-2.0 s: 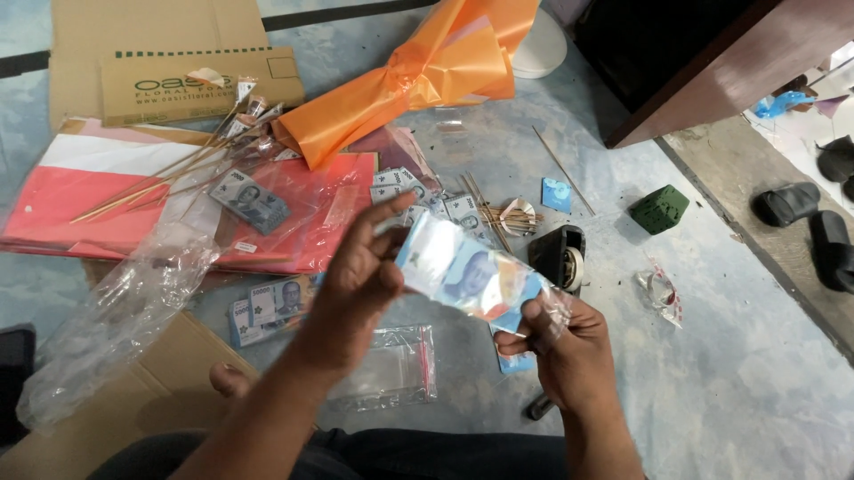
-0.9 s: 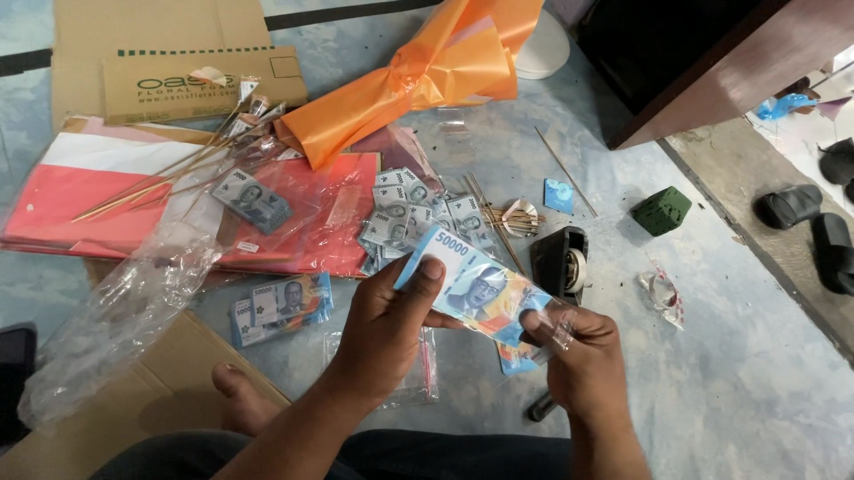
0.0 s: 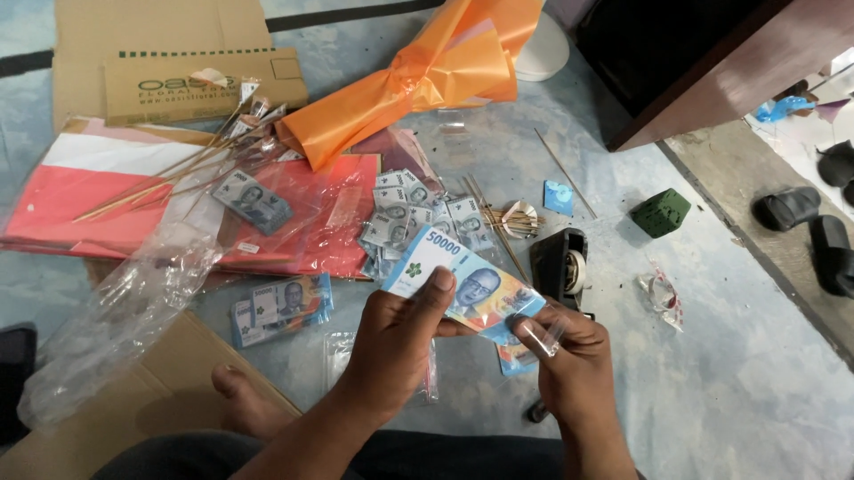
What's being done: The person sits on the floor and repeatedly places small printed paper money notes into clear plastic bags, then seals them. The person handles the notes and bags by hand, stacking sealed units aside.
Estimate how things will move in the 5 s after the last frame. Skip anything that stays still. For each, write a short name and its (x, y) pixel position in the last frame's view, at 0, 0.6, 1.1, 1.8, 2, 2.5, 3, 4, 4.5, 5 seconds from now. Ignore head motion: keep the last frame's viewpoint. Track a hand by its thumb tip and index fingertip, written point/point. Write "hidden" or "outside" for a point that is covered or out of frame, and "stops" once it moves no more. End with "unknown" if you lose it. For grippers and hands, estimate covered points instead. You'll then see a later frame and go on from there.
blue 50000 banknote: (463, 285) (459, 286) (441, 282) (476, 328) (453, 347) (452, 356) (454, 335) (465, 337) (450, 338) (453, 340)
clear plastic sleeve: (472, 292) (470, 293) (450, 288) (479, 319) (454, 339) (455, 346) (457, 321) (465, 334) (450, 337) (456, 332)
left hand: (447, 275)/(422, 344) (458, 290)/(472, 275) (441, 277)/(454, 287) (443, 304)/(458, 249) (447, 298)/(448, 301) (452, 313)/(464, 285) (438, 290)/(441, 278) (462, 317)/(470, 304) (466, 316)/(473, 306) (469, 317)/(475, 309)
right hand: (516, 327)/(515, 324) (509, 331)/(521, 324) (498, 341)/(534, 267) (503, 314)/(509, 316) (480, 329)/(485, 322) (491, 312)/(491, 301) (495, 314)/(496, 285) (502, 309)/(502, 304) (498, 321)/(511, 303) (489, 312)/(521, 259)

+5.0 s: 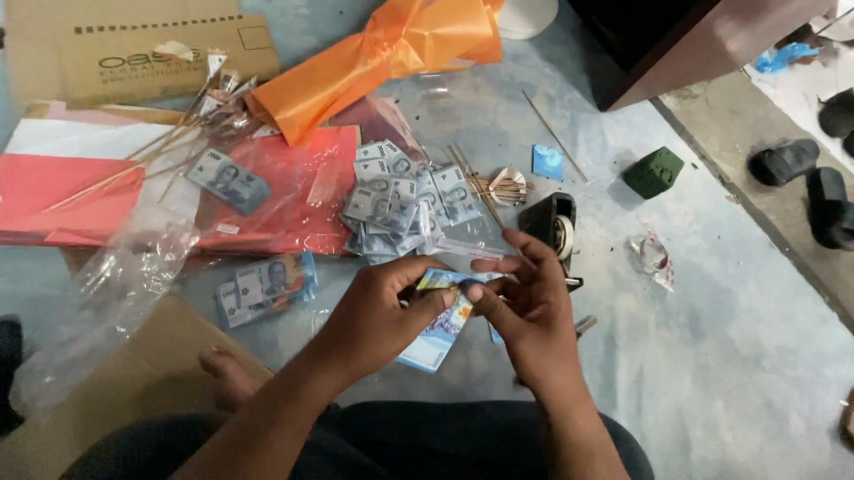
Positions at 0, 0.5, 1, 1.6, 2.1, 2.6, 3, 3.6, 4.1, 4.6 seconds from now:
blue 50000 banknote: (439, 320) (445, 345) (446, 334) (449, 336) (453, 343) (440, 330) (434, 322) (436, 318) (453, 306) (476, 287)
clear plastic sleeve: (442, 312) (445, 342) (446, 334) (449, 336) (453, 343) (440, 330) (434, 322) (436, 318) (453, 306) (476, 287)
left hand: (453, 297)/(460, 288) (436, 282)/(456, 281) (447, 287)/(453, 264) (463, 300)/(462, 311) (459, 306)/(467, 310) (443, 292)/(451, 296) (434, 281)/(441, 284) (435, 277)/(444, 274) (448, 272)/(451, 277) (468, 297)/(478, 292)
right hand: (474, 290)/(505, 235) (497, 297)/(490, 288) (488, 302)/(502, 269) (480, 307)/(475, 307) (506, 305)/(495, 289) (573, 277)/(577, 284) (577, 282)/(577, 286) (564, 303)/(564, 312) (478, 312)/(474, 291) (475, 295)/(504, 268)

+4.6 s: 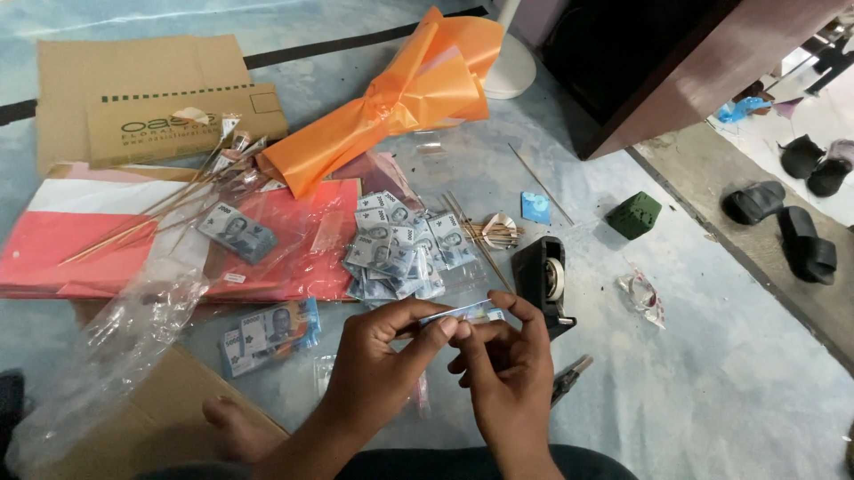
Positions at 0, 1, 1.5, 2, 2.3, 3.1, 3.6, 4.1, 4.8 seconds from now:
blue 50000 banknote: (460, 317) (438, 353) (438, 355) (426, 381) (418, 383) (475, 345) (426, 272) (274, 338) (311, 276)
clear plastic sleeve: (460, 317) (438, 353) (438, 355) (426, 381) (418, 383) (475, 345) (426, 272) (274, 338) (311, 276)
left hand: (453, 326)/(462, 321) (441, 326)/(424, 291) (441, 336)/(446, 305) (439, 337)/(442, 334) (441, 348)/(438, 342) (382, 309)/(378, 317) (405, 307)/(398, 254) (247, 324)/(259, 328) (280, 232)/(256, 226)
right hand: (460, 325)/(488, 299) (448, 335)/(452, 343) (441, 341)/(455, 347) (439, 348)/(440, 339) (443, 338)/(441, 345) (520, 298)/(517, 308) (451, 357)/(457, 318) (434, 379)/(435, 359) (370, 304)/(372, 295)

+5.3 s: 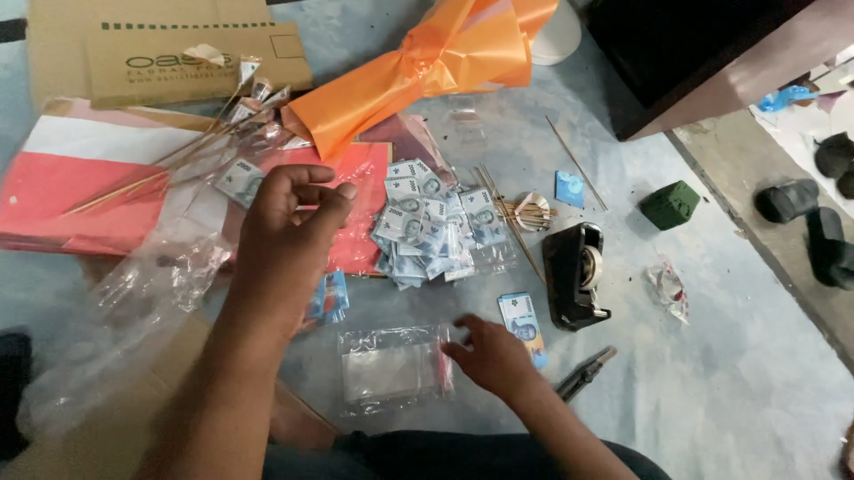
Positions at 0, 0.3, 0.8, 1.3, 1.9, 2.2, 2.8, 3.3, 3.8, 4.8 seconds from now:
pack of clear plastic bags with red strip: (395, 369) (395, 369) (412, 377) (468, 339) (508, 343) (499, 342) (481, 335) (454, 344) (452, 363) (432, 373)
clear plastic sleeve: hidden hidden hidden hidden hidden hidden hidden (521, 302) (523, 336) (540, 334)
left hand: (349, 190)/(329, 175) (392, 209)/(375, 193) (420, 270)/(410, 260) (434, 342)/(430, 273) (462, 345)/(468, 331) (464, 351)/(465, 330) (465, 331)/(461, 319) (433, 335)/(432, 326) (513, 296)/(504, 293) (412, 316)/(429, 280)
right hand: (444, 348)/(453, 330) (538, 336)/(555, 354) (435, 365)/(454, 357) (472, 333)/(461, 338) (507, 340)/(513, 310) (506, 327)/(505, 327) (509, 325)/(507, 323) (590, 297)/(572, 289) (563, 304)/(547, 295) (553, 349)/(561, 339)

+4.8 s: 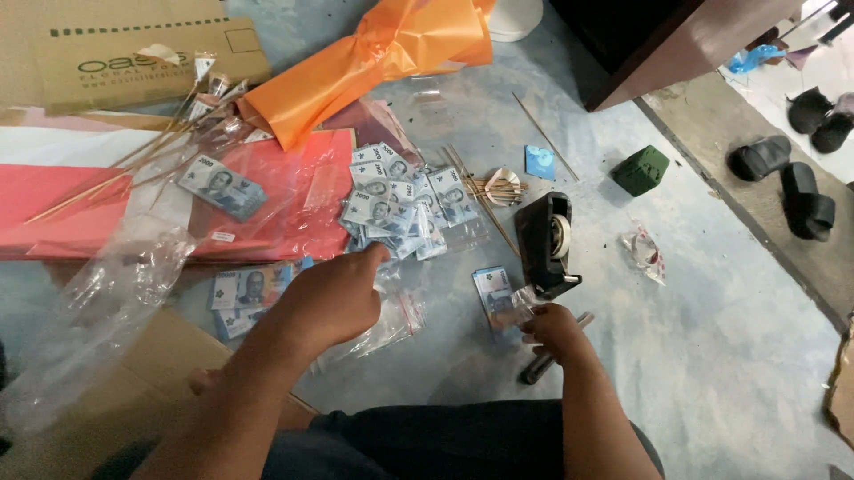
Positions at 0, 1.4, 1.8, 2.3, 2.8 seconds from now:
clear plastic sleeve: (515, 309) (436, 301) (441, 280) (438, 268) (431, 269)
blue 50000 banknote: (498, 303) (498, 303) (501, 310) (525, 256) (517, 279)
left hand: (362, 294)/(382, 259) (426, 289)/(433, 284) (429, 290)/(429, 275) (428, 284)/(429, 267) (441, 288)/(438, 273)
right hand: (526, 322)/(536, 313) (479, 274)/(471, 273) (502, 315)/(518, 315) (530, 266)/(535, 264) (540, 286)/(540, 273)

